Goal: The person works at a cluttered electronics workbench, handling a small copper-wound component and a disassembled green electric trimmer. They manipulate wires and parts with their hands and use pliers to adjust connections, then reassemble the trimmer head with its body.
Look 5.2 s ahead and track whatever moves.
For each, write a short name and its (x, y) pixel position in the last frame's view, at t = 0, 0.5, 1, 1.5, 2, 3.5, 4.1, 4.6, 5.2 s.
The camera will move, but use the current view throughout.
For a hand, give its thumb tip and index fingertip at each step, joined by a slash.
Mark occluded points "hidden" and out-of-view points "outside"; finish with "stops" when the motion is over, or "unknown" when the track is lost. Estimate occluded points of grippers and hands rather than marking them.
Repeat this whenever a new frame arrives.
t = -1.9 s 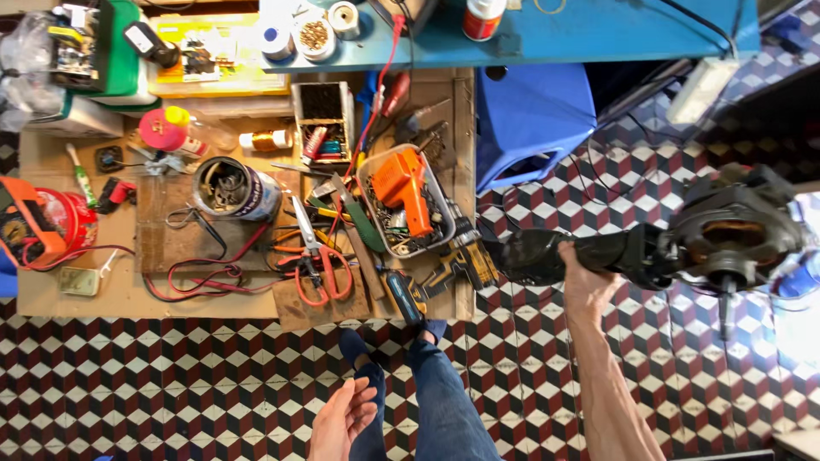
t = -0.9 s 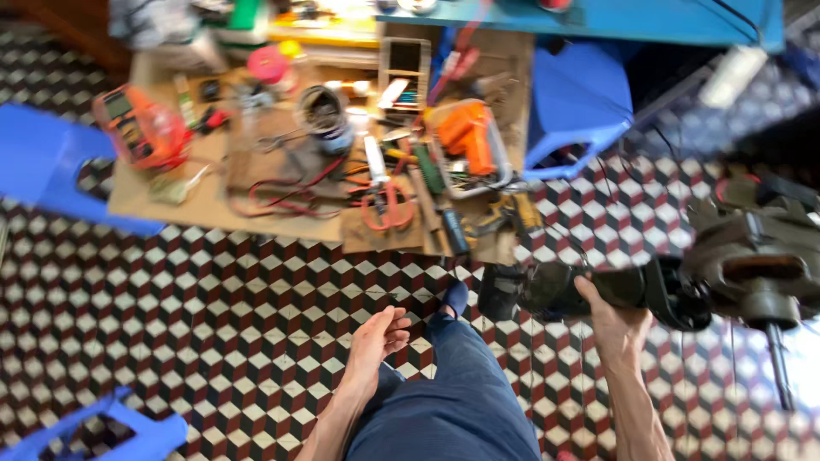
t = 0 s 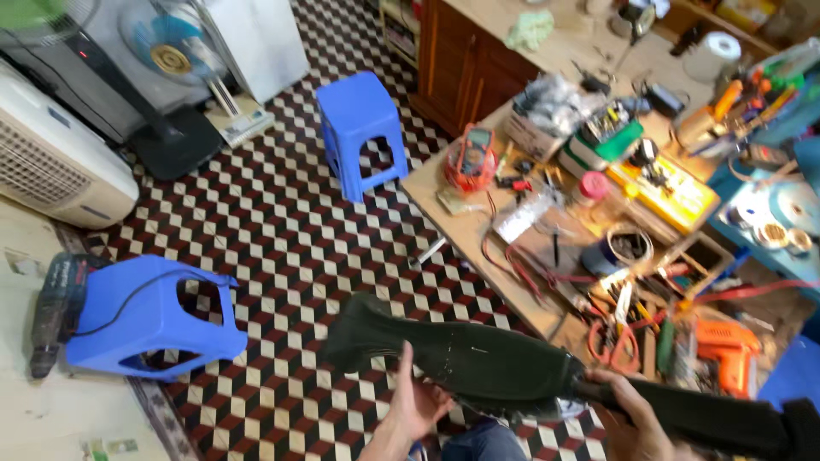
dark green stand body with exposed motor head: (512, 369) (505, 254) (496, 187) (495, 193) (491, 192) (474, 229) (487, 234) (506, 232) (561, 177)
orange digital multimeter: (474, 154) (474, 154) (474, 154) (474, 154) (474, 154) (492, 159) (535, 157) (560, 169) (564, 169)
left hand: (411, 346)/(448, 365) (412, 180)/(427, 196) (436, 138)/(442, 152) (444, 150)/(447, 165) (445, 155)/(454, 173) (503, 150)/(479, 135) (552, 158)/(526, 123) (552, 172)/(555, 156) (517, 174)/(558, 156)
right hand: (624, 384)/(596, 377) (607, 273)/(587, 267) (577, 218)/(569, 214) (585, 222)/(568, 219) (567, 225)/(555, 219) (553, 280)/(530, 277) (566, 282)/(543, 279) (593, 279)/(570, 274) (641, 218)/(619, 223)

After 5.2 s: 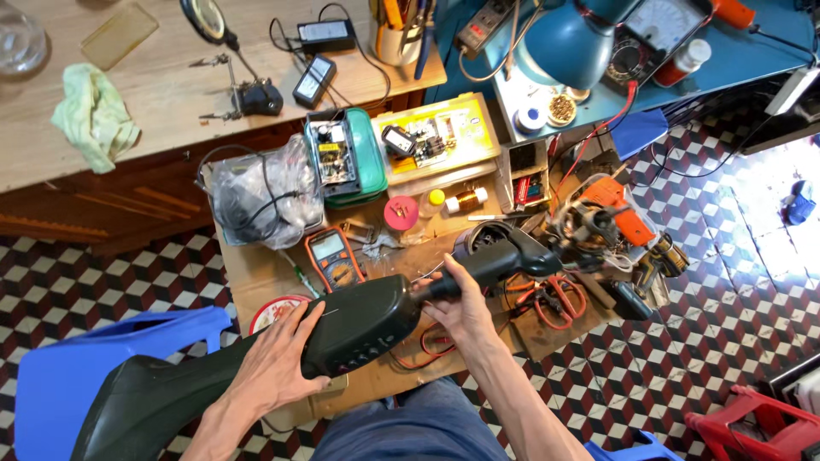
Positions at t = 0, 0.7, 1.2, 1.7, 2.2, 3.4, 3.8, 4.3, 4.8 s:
dark green stand body with exposed motor head: (356, 323) (372, 316) (371, 323) (362, 325) (350, 330) (341, 323) (330, 326) (350, 310) (355, 307)
left hand: (326, 384)/(321, 300) (353, 375)/(337, 294) (358, 384)/(334, 306) (320, 358)/(268, 378) (232, 347)/(244, 375) (222, 340)/(229, 364) (228, 339)/(224, 356) (338, 350)/(311, 351) (483, 260)/(476, 273)
right hand: (453, 263)/(441, 277) (458, 253)/(442, 264) (467, 254)/(453, 259) (468, 254)/(451, 263) (466, 256)/(447, 265) (452, 251)/(434, 275) (580, 255)/(571, 279) (539, 184)/(558, 223) (523, 189)/(540, 219)

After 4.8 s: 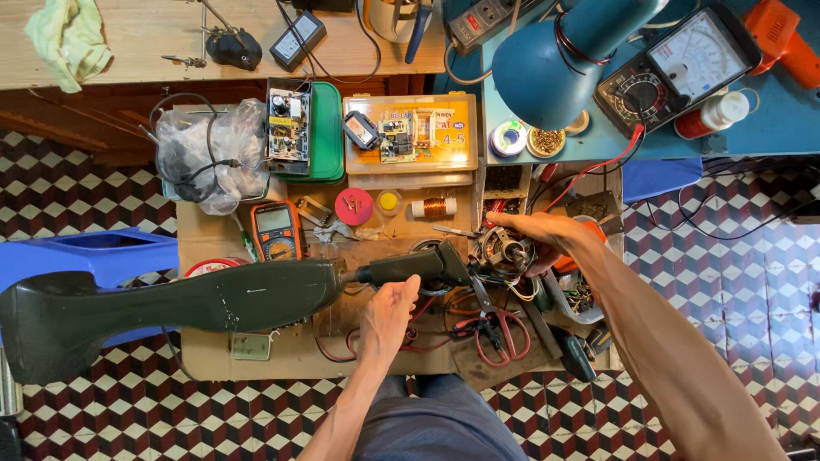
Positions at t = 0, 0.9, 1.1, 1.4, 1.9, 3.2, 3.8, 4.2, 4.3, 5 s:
left hand: (414, 281)/(412, 289) (408, 274)/(400, 286) (423, 241)/(418, 239) (447, 244)/(435, 250) (448, 256)/(444, 258) (445, 239)/(451, 221) stops
right hand: (491, 211)/(506, 245) (499, 234)/(502, 205) (496, 237)/(499, 207) (496, 239)/(502, 206) (491, 236)/(502, 199) (494, 238)/(500, 201) (482, 243)/(486, 203) (475, 253)/(492, 212) (470, 249)/(490, 213) (464, 247)/(482, 212)

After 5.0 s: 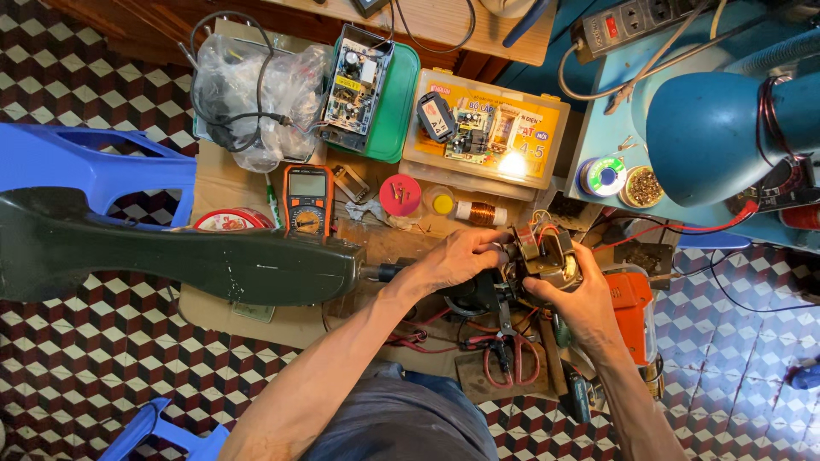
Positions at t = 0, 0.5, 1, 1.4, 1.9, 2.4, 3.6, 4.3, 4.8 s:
left hand: (503, 258)/(515, 239) (504, 259)/(502, 232) (510, 250)/(500, 225) (490, 241)/(492, 246) (491, 242)/(485, 250) (494, 243)/(495, 253) (490, 247)/(494, 254) (497, 249)/(496, 251) (496, 238)/(497, 240)
right hand: (529, 283)/(555, 244) (533, 282)/(559, 243) (530, 261)/(556, 239) (525, 243)/(558, 237) (527, 237)/(560, 241) (551, 228)/(555, 247) (554, 224)/(557, 243) stops

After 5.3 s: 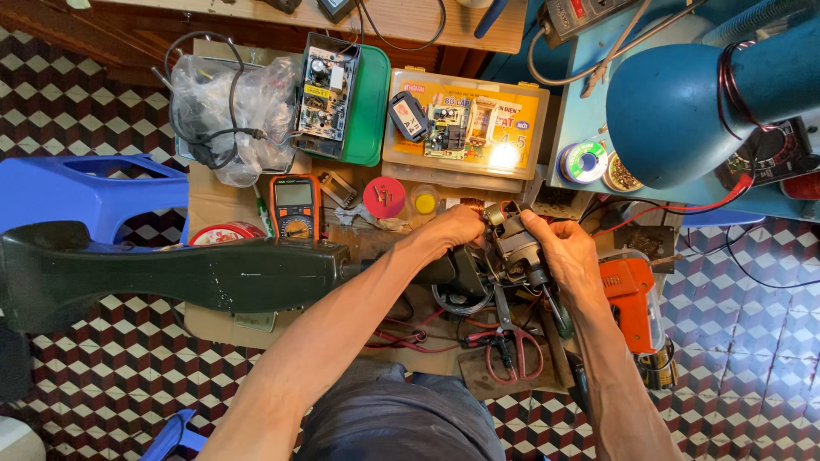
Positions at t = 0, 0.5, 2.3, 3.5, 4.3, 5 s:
left hand: (480, 233)/(482, 238) (478, 235)/(481, 232) (194, 302)/(229, 290) (189, 299)/(227, 273) (170, 302)/(212, 278) (193, 241)/(217, 251)

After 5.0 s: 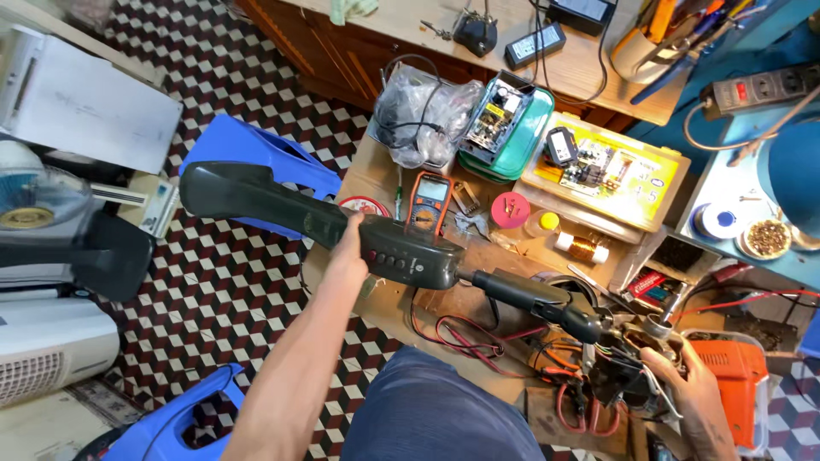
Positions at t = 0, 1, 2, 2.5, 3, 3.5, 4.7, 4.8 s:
dark green stand body with exposed motor head: (407, 255) (433, 242) (421, 242) (403, 242) (396, 239) (401, 243) (408, 235) (409, 236)
left hand: (359, 211)/(364, 228) (363, 219)/(381, 226) (383, 236)/(384, 250) (582, 349)/(585, 338) (602, 331)/(599, 330) (585, 343)/(582, 351) (579, 346)/(586, 336) (580, 345)/(586, 335)
right hand: (647, 352)/(649, 340) (688, 355)/(671, 350) (672, 331)/(662, 329) (663, 334)/(651, 336) (668, 338)/(656, 337) (667, 332)/(656, 336) (660, 320)/(650, 339) (663, 320)/(651, 339)

